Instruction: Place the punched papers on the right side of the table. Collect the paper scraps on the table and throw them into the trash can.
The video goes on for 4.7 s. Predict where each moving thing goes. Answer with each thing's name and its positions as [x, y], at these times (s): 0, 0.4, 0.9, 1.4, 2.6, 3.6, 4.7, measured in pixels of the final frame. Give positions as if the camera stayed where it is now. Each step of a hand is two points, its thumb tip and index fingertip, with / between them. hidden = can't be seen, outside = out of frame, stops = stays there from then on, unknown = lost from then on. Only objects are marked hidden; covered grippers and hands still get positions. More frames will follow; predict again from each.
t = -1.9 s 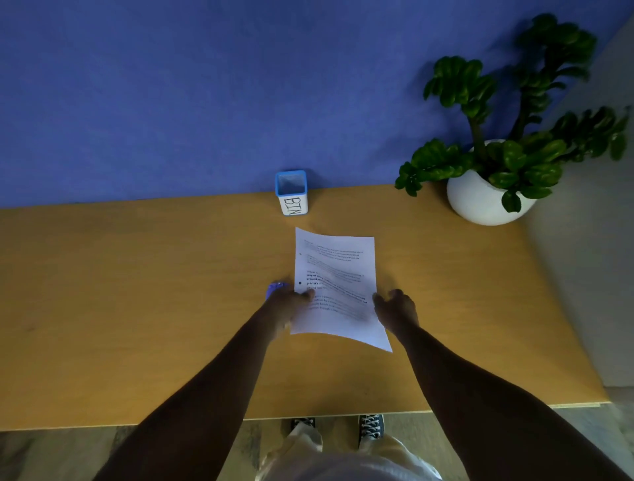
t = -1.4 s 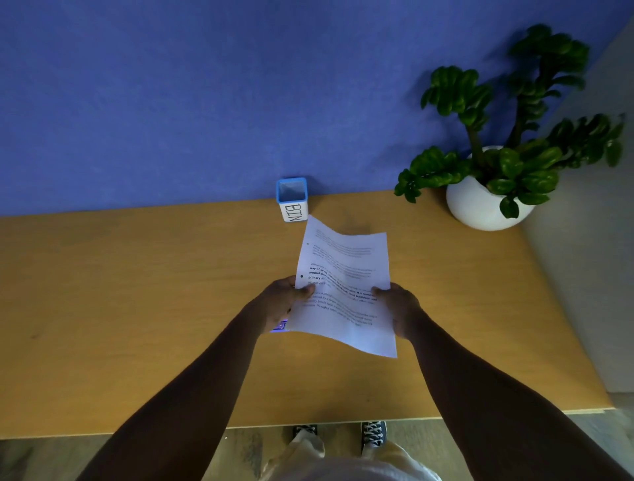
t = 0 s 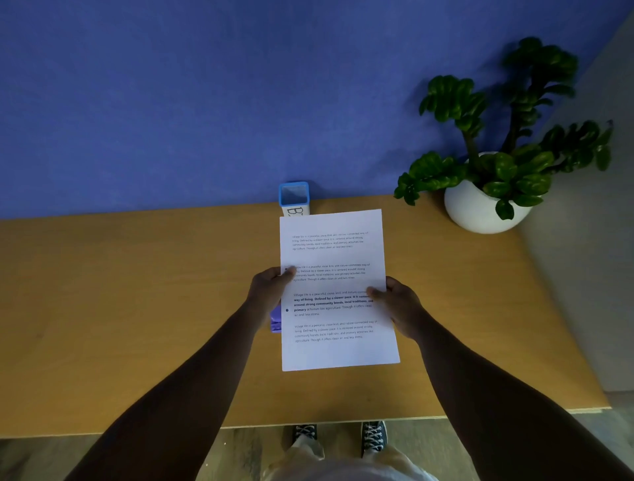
stack of punched printed papers: [335, 288] [334, 255] [343, 242] [339, 255] [389, 257] [400, 245] [399, 242]
left hand: [294, 270]/[295, 274] [308, 262]/[305, 257] [317, 261]/[315, 255] [313, 272]/[310, 269] [357, 259]/[353, 258] [364, 244]/[362, 245] [303, 269]/[301, 258]
right hand: [367, 291]/[367, 283] [365, 262]/[367, 252] [374, 259]/[378, 246] [378, 267]/[377, 256] [432, 257]/[422, 250] [448, 248]/[447, 241] [349, 280]/[359, 265]

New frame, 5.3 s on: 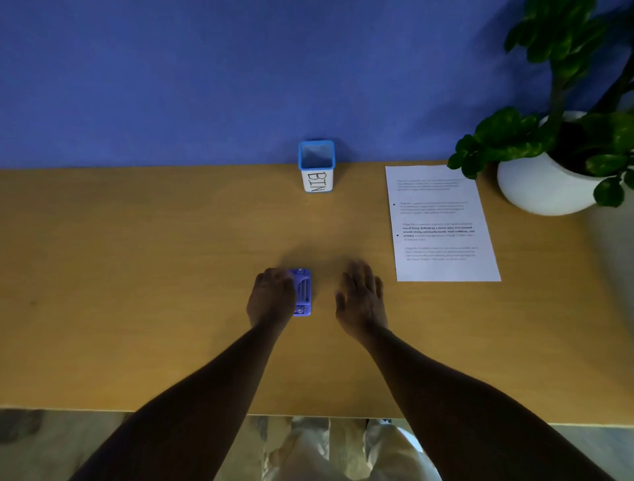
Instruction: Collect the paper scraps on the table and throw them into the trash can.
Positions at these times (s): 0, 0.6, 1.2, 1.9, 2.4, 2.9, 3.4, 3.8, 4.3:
purple hole punch: [300, 293] [300, 290] [273, 281] [217, 281] [213, 282] [214, 270] [211, 279] stops
left hand: [282, 274]/[282, 273] [286, 275]/[285, 286] [258, 266]/[256, 272] [201, 266]/[199, 272] [198, 266]/[196, 271] [225, 264]/[218, 261] [287, 300]/[288, 294] [305, 318]/[299, 301] [306, 314]/[301, 310]
right hand: [339, 292]/[344, 273] [333, 294]/[344, 273] [333, 294]/[343, 273] [332, 292]/[344, 270] [332, 294]/[344, 271] [329, 282]/[334, 269] [307, 275]/[305, 272] [306, 273]/[304, 274] [315, 278]/[310, 279]

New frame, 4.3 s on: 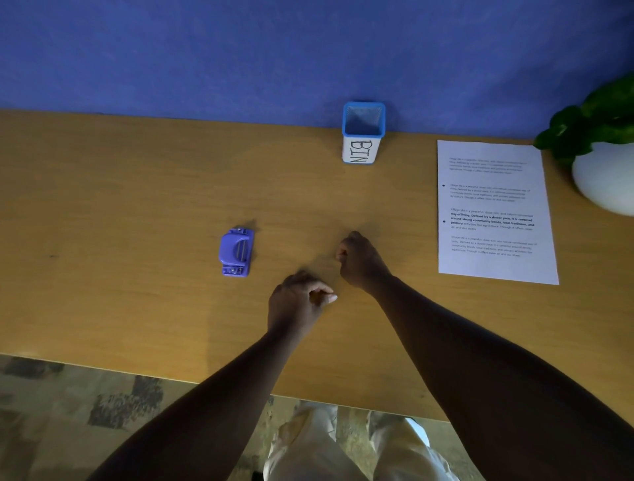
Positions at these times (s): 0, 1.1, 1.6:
left hand: [336, 298]/[329, 293] [353, 137]/[349, 139] [358, 100]/[358, 107]
right hand: [346, 260]/[341, 261] [376, 133]/[374, 135] [385, 106]/[381, 108]

